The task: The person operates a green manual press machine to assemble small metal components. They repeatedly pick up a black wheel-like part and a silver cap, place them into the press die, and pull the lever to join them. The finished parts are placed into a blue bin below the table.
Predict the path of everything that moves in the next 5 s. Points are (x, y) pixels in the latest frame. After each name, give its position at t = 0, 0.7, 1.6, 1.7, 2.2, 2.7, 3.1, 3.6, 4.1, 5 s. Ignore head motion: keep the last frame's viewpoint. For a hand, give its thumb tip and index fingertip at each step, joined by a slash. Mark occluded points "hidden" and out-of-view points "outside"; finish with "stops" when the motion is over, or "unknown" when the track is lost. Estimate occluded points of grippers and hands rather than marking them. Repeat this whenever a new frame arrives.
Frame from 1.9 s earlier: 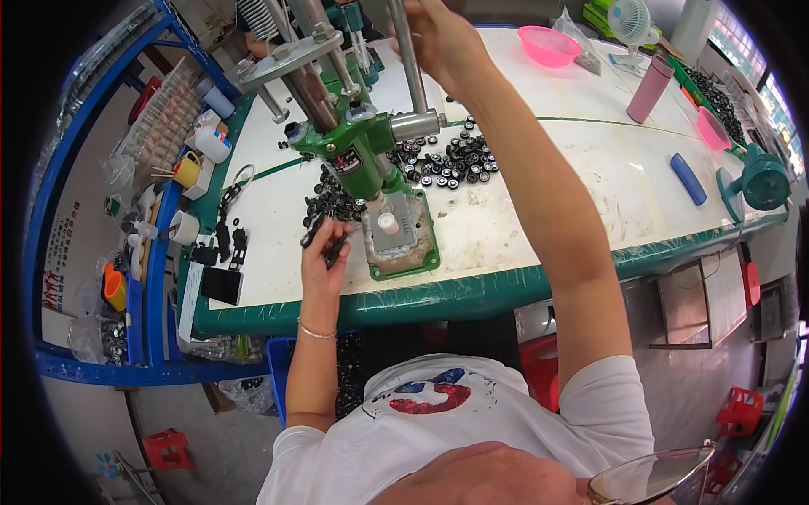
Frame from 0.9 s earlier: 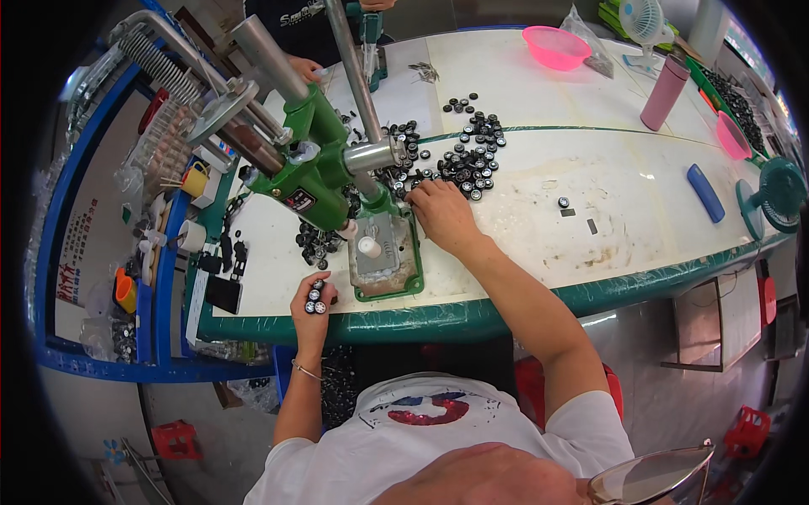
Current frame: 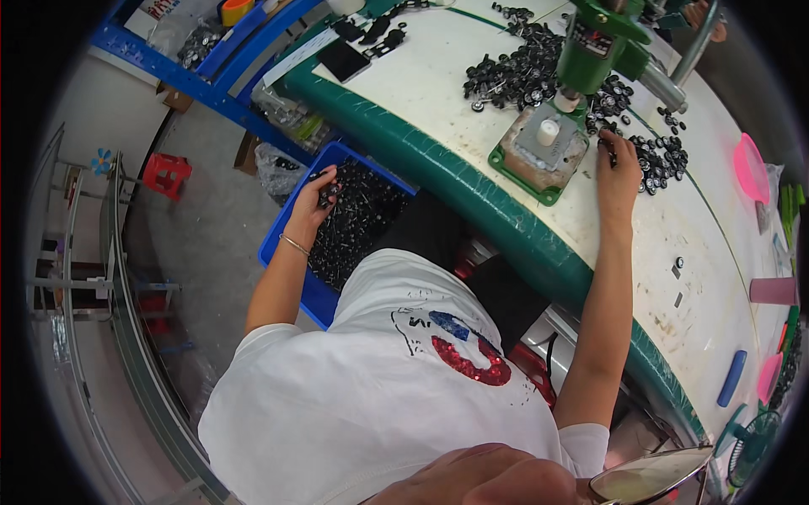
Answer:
steel press lever with red knob: (698, 44) (698, 44) (698, 44) (698, 44) (698, 44) (698, 44) (698, 44) (695, 59) (692, 46) (677, 5)
black toy wheel with axle: hidden hidden (474, 113) (472, 108) (495, 114) (531, 119) (568, 121) (560, 120) (555, 123) (551, 127)
black toy wheel with silver hub: hidden hidden hidden (606, 130) (564, 129) (548, 124) (549, 126) (551, 130) (551, 130) hidden
left hand: (332, 172)/(334, 169) (312, 162)/(309, 158) (465, 115)/(464, 113) (462, 114)/(462, 110) (489, 123)/(488, 120) (523, 127)/(524, 121) (559, 129)/(558, 123) (566, 127)/(567, 122) (559, 129)/(560, 121) (566, 138)/(569, 131)
right hand: (603, 147)/(605, 132) (608, 148)/(609, 135) (605, 149)/(606, 139) (604, 146)/(604, 136) (564, 143)/(565, 130) (552, 140)/(555, 127) (625, 144)/(632, 129) unknown

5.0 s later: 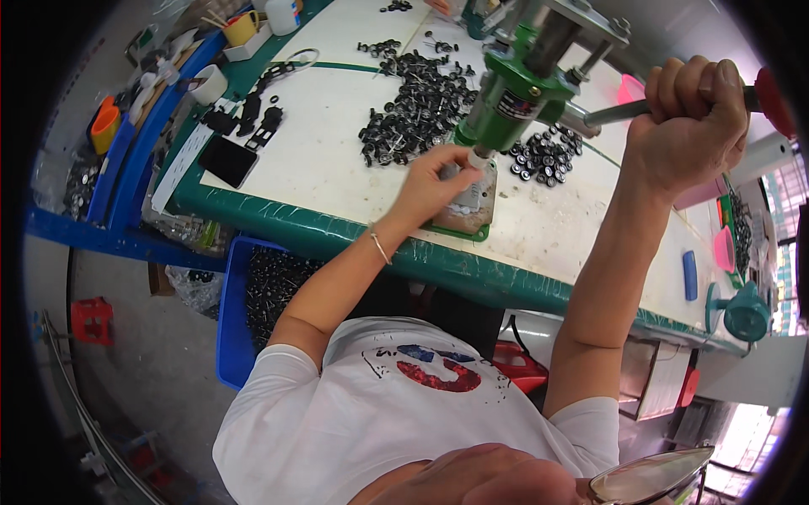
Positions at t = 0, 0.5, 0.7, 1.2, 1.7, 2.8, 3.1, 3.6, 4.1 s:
steel press lever with red knob: (642, 109) (641, 87) (639, 85) (618, 62) (623, 53) stops
black toy wheel with axle: (460, 168) (458, 170) (467, 161) (455, 156) (365, 136) (412, 162) (398, 152) (383, 128) (363, 127)
left hand: (478, 175)/(478, 166) (484, 171)/(482, 163) (490, 164)/(487, 157) (475, 153)/(479, 147) (377, 143)/(383, 124) (413, 158)/(410, 158) (410, 151)/(406, 150) (404, 129)/(399, 127) (396, 122)/(393, 119)
right hand: (724, 67)/(708, 115) (711, 35)/(704, 71) (703, 24)/(703, 57) outside/(639, 7) (622, 94)/(607, 94) (512, 164)/(514, 157) (510, 168)/(514, 163) (513, 169)/(519, 166) (513, 172)/(513, 162)

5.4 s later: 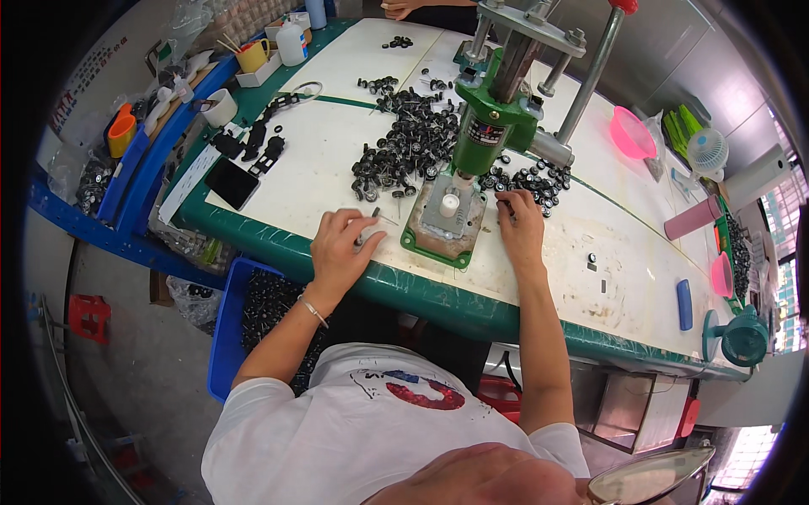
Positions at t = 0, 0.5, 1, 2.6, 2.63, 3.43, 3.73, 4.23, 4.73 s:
steel press lever with red knob: (592, 73) (592, 73) (592, 73) (592, 73) (592, 73) (592, 73) (592, 73) (581, 96) (573, 106)
black toy wheel with axle: (359, 240) (388, 212) (370, 199) (393, 183) (393, 184) (410, 192) (428, 194) (420, 190) (419, 192)
black toy wheel with axle: hidden hidden (402, 187) (428, 174) (429, 175) (449, 182) (463, 187) stops
black toy wheel with silver hub: hidden hidden hidden (466, 198) (464, 199) (451, 200) stops
left hand: (379, 233)/(374, 220) (392, 213)/(397, 202) (392, 198)/(397, 183) (429, 183)/(432, 167) (429, 183)/(432, 168) (446, 195)/(451, 169) (461, 196)/(463, 158) (464, 194)/(467, 160) (458, 196)/(460, 164)
right hand: (502, 205)/(501, 199) (502, 204)/(500, 198) (503, 204)/(502, 198) (471, 210)/(473, 194) (467, 211)/(468, 196) (459, 211)/(466, 188) (520, 191)/(525, 173) (625, 17)/(608, 23) outside/(640, 21)

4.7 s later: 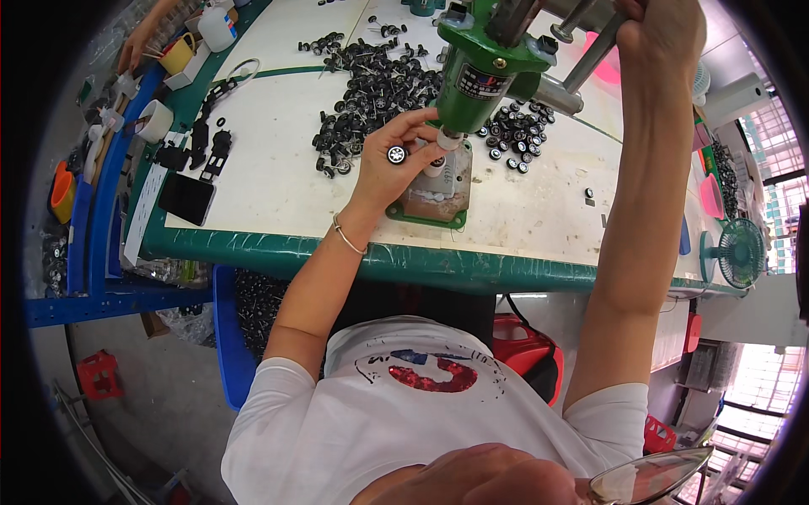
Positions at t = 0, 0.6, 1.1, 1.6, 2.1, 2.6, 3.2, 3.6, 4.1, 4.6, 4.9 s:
steel press lever with red knob: (597, 50) (650, 96) (654, 70) (595, 22) stops
black toy wheel with axle: (397, 154) (401, 153) (413, 150) (412, 143) (386, 133) (372, 134) (329, 130) (391, 126) (380, 125) (333, 103) (333, 118)
black toy wheel with axle: (441, 143) hidden hidden hidden (409, 115) (387, 118) (339, 119) (397, 121) (388, 121) (354, 88) (344, 104)
left hand: (443, 151)/(438, 115) (442, 153)/(440, 119) (451, 155)/(453, 142) (447, 143)/(448, 137) (427, 120)/(421, 125) (412, 120)/(419, 119) (366, 111)/(367, 101) (406, 133)/(399, 118) (396, 135)/(397, 120) (372, 94)/(371, 87) (370, 108)/(376, 92)

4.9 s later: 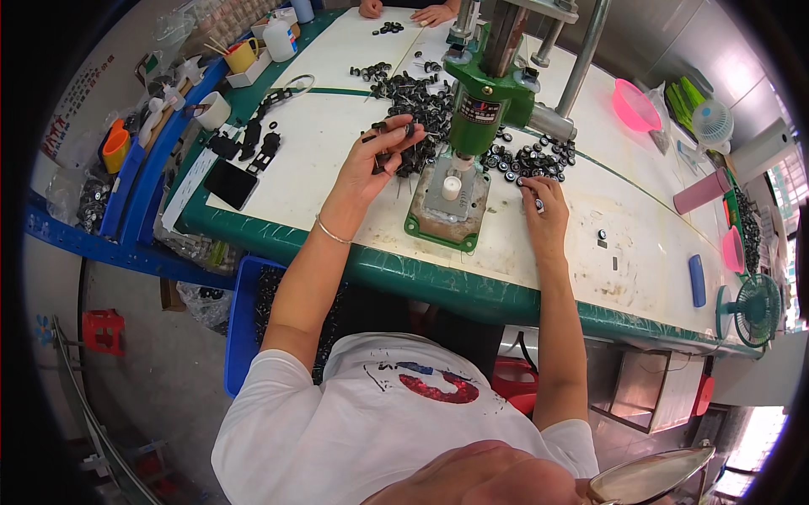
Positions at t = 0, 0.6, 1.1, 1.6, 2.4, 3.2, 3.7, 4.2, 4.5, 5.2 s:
steel press lever with red knob: (584, 57) (584, 57) (584, 57) (584, 57) (584, 57) (576, 79) (541, 83) (564, 79) (570, 78) (574, 51)
black toy wheel with axle: (368, 138) (389, 155) (404, 159) (429, 155) (428, 173) (424, 170) (422, 172) (425, 168) (386, 150) (381, 188)
black toy wheel with axle: (379, 128) (397, 147) (412, 152) (440, 147) (443, 172) (439, 169) (436, 172) (438, 166) (397, 143) (394, 187)
black toy wheel with axle: (411, 129) (434, 145) (440, 147) (471, 144) (467, 172) (458, 172) (457, 176) (456, 168) (417, 139) hidden
black toy wheel with silver hub: (520, 183) (450, 182) (451, 183) (451, 185) (451, 185) (451, 185) (451, 185) (451, 182) hidden hidden
left hand: (400, 133)/(408, 120) (419, 149)/(431, 137) (435, 156)/(443, 148) (464, 163)/(464, 154) (462, 185)/(460, 175) (459, 182)/(464, 168) (458, 186)/(462, 174) (460, 180)/(466, 166) (418, 150)/(419, 135) (396, 196)/(400, 185)
right hand: (525, 191)/(526, 181) (454, 195)/(455, 178) (469, 193)/(478, 173) (541, 177)/(541, 160) (637, 50)/(619, 38) outside (703, 42)/(687, 63) outside outside (535, 206)/(538, 201)

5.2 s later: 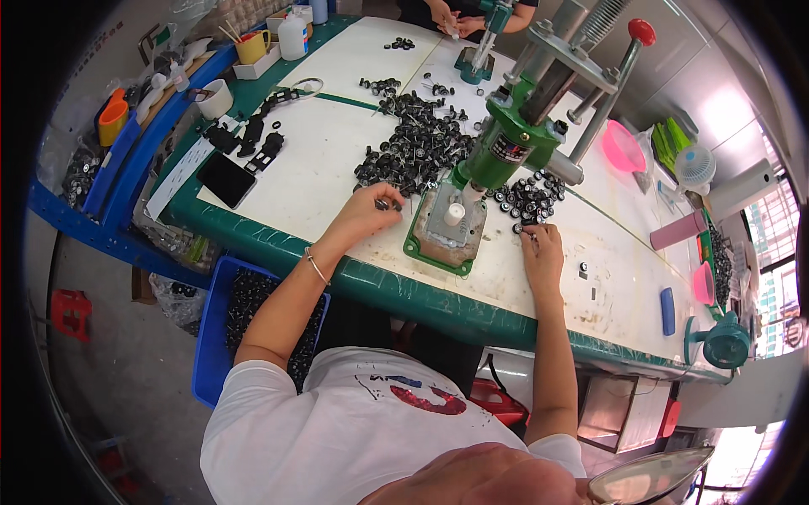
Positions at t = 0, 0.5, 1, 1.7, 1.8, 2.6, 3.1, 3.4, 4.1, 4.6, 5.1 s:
steel press lever with red knob: (605, 101) (605, 101) (605, 101) (605, 101) (605, 101) (605, 101) (605, 101) (605, 101) (598, 136) (597, 140) (596, 145)
black toy wheel with axle: (382, 205) hidden hidden (394, 180) (404, 178) (415, 196) (440, 193) (441, 193) (436, 193) (425, 193) (425, 192)
black toy wheel with axle: (394, 206) hidden hidden (406, 176) (416, 173) (427, 195) (452, 192) (453, 196) (448, 195) (436, 197) (437, 196)
black toy wheel with axle: hidden hidden hidden (434, 166) (443, 167) (456, 193) (474, 192) (473, 192) (472, 199) (461, 201) (462, 199)
black toy wheel with silver hub: (518, 229) (518, 229) (523, 233) (507, 222) (487, 218) (459, 210) stops
left hand: (397, 215)/(400, 205) (402, 204)/(395, 200) (401, 210)/(397, 204) (425, 183)/(432, 180) (438, 178)/(442, 178) (449, 206)/(448, 200) (471, 208)/(469, 199) (472, 210)/(472, 198) (471, 210)/(474, 199) (459, 211)/(461, 204) (462, 209)/(465, 200)
right hand: (525, 236)/(528, 232) (527, 239)/(531, 233) (529, 241)/(534, 234) (517, 221)/(512, 216) (497, 215)/(492, 210) (475, 201)/(467, 202) (548, 194)/(538, 188) (619, 130)/(600, 121) (670, 47)/(663, 59) unknown

